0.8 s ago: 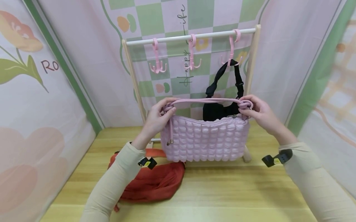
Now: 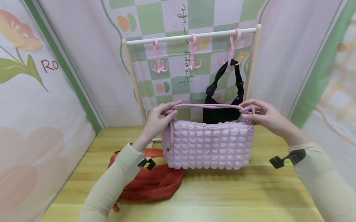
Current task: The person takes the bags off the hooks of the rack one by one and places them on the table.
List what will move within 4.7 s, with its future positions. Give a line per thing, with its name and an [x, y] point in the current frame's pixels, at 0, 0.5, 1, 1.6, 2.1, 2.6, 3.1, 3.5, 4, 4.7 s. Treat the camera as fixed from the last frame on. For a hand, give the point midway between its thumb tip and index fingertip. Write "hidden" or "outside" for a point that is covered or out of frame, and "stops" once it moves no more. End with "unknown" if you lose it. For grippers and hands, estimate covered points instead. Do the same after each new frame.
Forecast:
pink quilted bag: [208, 145] [211, 146] [218, 153] [224, 162] [224, 169] [221, 169] [219, 169] [218, 170] stops
left hand: [186, 107] [189, 110] [195, 115] [199, 121] [198, 126] [197, 130] [197, 129] [196, 129] [195, 131] [195, 135]
right hand: [249, 111] [252, 112] [260, 116] [264, 122] [265, 129] [259, 132] [256, 131] [254, 131] [251, 132] [250, 134]

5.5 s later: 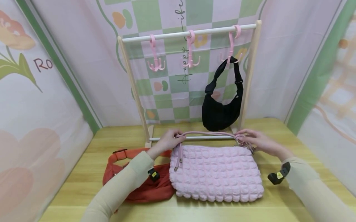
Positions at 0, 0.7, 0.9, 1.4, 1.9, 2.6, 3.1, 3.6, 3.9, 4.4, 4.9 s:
pink quilted bag: [216, 172] [215, 173] [216, 173] [215, 174] [215, 175] [215, 178] stops
left hand: [193, 138] [192, 139] [193, 140] [192, 141] [193, 144] [194, 146] stops
right hand: [246, 136] [245, 138] [245, 139] [244, 141] [244, 143] [245, 146] [245, 147] [245, 148] stops

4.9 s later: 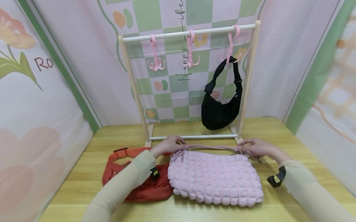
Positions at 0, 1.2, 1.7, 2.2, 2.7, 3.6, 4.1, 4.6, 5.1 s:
left hand: [195, 146] [193, 143] [192, 134] [190, 125] [192, 118] [197, 103] [201, 97] [204, 94] [206, 90]
right hand: [245, 148] [250, 144] [253, 138] [256, 128] [256, 116] [257, 101] [258, 91] [258, 82] [257, 72]

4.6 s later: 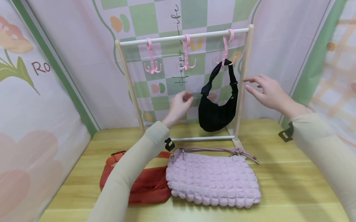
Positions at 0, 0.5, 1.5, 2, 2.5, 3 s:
left hand: [201, 96] [202, 92] [210, 87] [213, 85] stops
right hand: [252, 84] [251, 74] [251, 60] [252, 48] [251, 38] [246, 35]

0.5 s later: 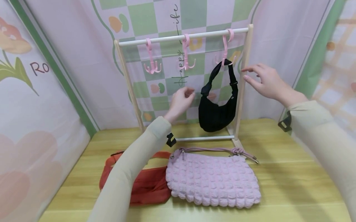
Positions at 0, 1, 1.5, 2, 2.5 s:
left hand: [202, 92] [210, 87] [213, 85] stops
right hand: [251, 74] [251, 60] [252, 48] [251, 37] [246, 34]

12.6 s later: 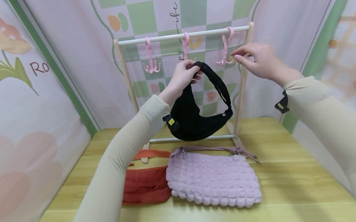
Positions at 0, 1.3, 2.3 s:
black shoulder bag: [196, 123] [201, 130] [204, 131]
right hand: [242, 56] [238, 82] [229, 93]

